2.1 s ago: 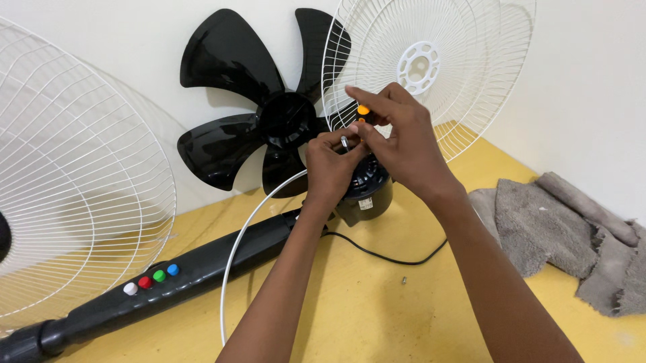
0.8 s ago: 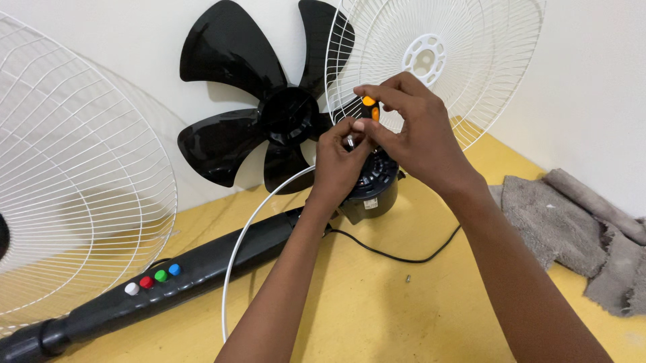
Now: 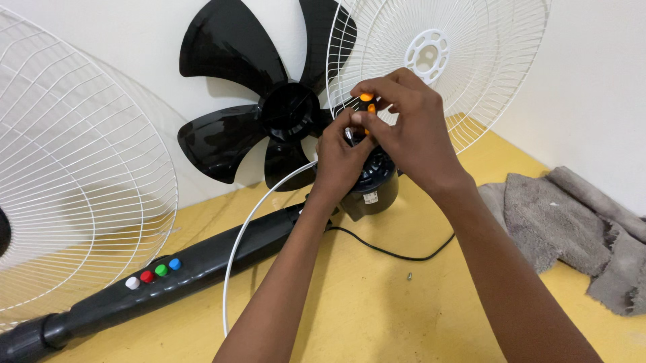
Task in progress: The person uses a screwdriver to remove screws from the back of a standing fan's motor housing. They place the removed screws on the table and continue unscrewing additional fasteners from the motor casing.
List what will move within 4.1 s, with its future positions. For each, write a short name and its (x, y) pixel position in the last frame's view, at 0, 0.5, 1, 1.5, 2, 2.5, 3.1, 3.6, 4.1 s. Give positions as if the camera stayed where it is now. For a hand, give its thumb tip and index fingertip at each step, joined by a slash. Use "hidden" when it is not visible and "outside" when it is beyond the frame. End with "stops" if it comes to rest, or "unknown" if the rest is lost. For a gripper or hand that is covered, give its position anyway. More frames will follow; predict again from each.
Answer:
orange and black screwdriver: (368, 113) (364, 115) (371, 112) (373, 108) (394, 103) (444, 127) (413, 147) stops
left hand: (379, 134)/(369, 127) (375, 133)/(366, 132) (379, 136)/(371, 123) (380, 134)/(367, 121) (371, 147)/(374, 125) (373, 150)/(373, 143) (367, 144)/(368, 140) (376, 142)/(372, 142) (370, 153)/(364, 144)
right hand: (358, 114)/(355, 90) (351, 123)/(344, 93) (362, 113)/(358, 73) (368, 113)/(364, 74) (387, 100)/(397, 73) (434, 126)/(428, 117) (391, 148)/(392, 150) stops

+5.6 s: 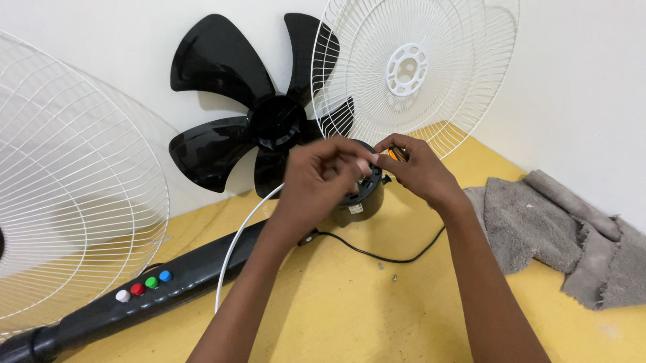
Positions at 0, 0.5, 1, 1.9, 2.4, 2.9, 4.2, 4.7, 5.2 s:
orange and black screwdriver: (396, 154) (395, 155) (404, 156) (358, 150) (347, 154) (346, 153) (349, 155) (355, 152) (350, 150)
left hand: (361, 168)/(365, 162) (342, 144)/(347, 134) (341, 154)/(349, 146) (346, 169)/(344, 141) (350, 173)/(337, 131) (355, 169)/(345, 132) (354, 174)/(354, 159) (357, 172)/(352, 154) (355, 172)/(356, 162)
right hand: (372, 159)/(377, 159) (372, 159)/(376, 159) (387, 141)/(391, 114) (354, 157)/(353, 129) (343, 166)/(340, 134) (346, 165)/(341, 130) (340, 164)/(339, 137) (347, 161)/(342, 139) (341, 158)/(347, 144)

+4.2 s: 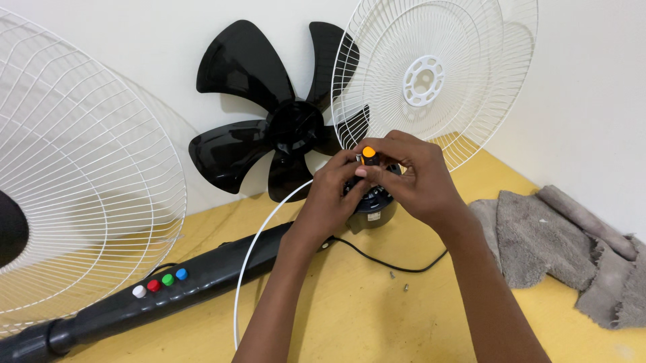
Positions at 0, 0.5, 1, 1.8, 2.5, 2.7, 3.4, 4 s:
right hand: (360, 172)/(359, 145) (366, 169)/(362, 147) (361, 166)/(367, 152) (360, 166)/(358, 125) (370, 169)/(361, 144) (365, 166)/(364, 140) (359, 173)/(349, 145) (365, 174)/(351, 134)

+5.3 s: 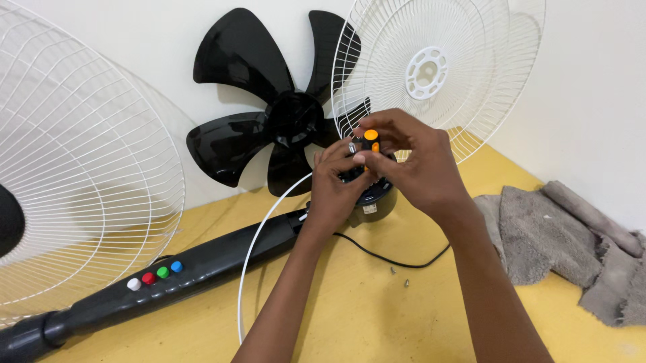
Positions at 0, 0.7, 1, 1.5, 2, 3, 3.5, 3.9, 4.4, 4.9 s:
left hand: (380, 172)/(372, 156) (365, 170)/(369, 160) (374, 171)/(376, 155) (376, 174)/(372, 155) (376, 176)/(372, 159) (381, 177)/(377, 159) (379, 174)/(373, 159) (380, 175)/(365, 163) (379, 174)/(369, 163) (373, 170)/(372, 149)
right hand: (359, 153)/(364, 127) (367, 156)/(365, 126) (374, 159)/(364, 127) (367, 163)/(348, 124) (358, 166)/(350, 122) (375, 157)/(364, 126) (375, 155)/(360, 131) (375, 157)/(358, 133) (369, 152)/(363, 136) (379, 150)/(378, 139)

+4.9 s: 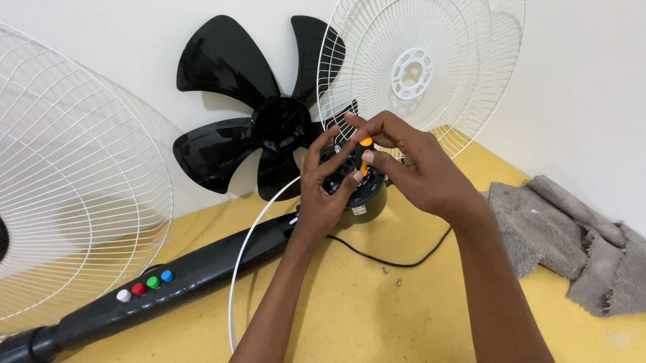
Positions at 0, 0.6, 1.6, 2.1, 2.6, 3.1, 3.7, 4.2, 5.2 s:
left hand: (361, 176)/(359, 154) (360, 172)/(361, 160) (368, 181)/(359, 162) (366, 181)/(359, 161) (367, 182)/(356, 168) (371, 180)/(363, 168) (363, 180)/(357, 168) (355, 187)/(356, 170) (360, 189)/(359, 180)
right hand: (365, 156)/(364, 145) (367, 158)/(349, 133) (349, 166)/(340, 136) (351, 164)/(343, 124) (355, 161)/(351, 137) (355, 150)/(356, 140) (358, 147)/(349, 128) (355, 149)/(353, 129) (363, 159)/(352, 152)

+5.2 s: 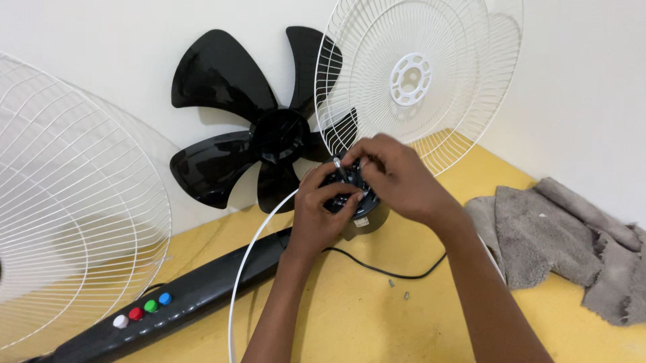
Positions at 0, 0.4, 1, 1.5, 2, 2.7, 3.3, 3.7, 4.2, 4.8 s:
orange and black screwdriver: (363, 165) hidden hidden hidden hidden hidden (395, 161) (391, 161) (393, 163) (418, 136)
small silver screw: hidden hidden hidden hidden (357, 196) (361, 205) (376, 240) (388, 266) (401, 298) (401, 298)
left hand: (359, 196)/(357, 187) (356, 199)/(353, 190) (360, 189)/(353, 174) (361, 186)/(353, 179) (354, 194)/(358, 187) (362, 216)/(357, 201) (389, 281)/(384, 278) (393, 288)/(397, 275) (382, 253)/(378, 247) (357, 229)/(337, 178)
right hand: (361, 166)/(349, 159) (365, 178)/(364, 158) (366, 175)/(366, 156) (367, 176)/(367, 158) (368, 174)/(368, 157) (365, 177)/(366, 159) (366, 177)/(366, 162) (365, 175)/(365, 161) (367, 178)/(366, 161) (405, 155)/(398, 101)

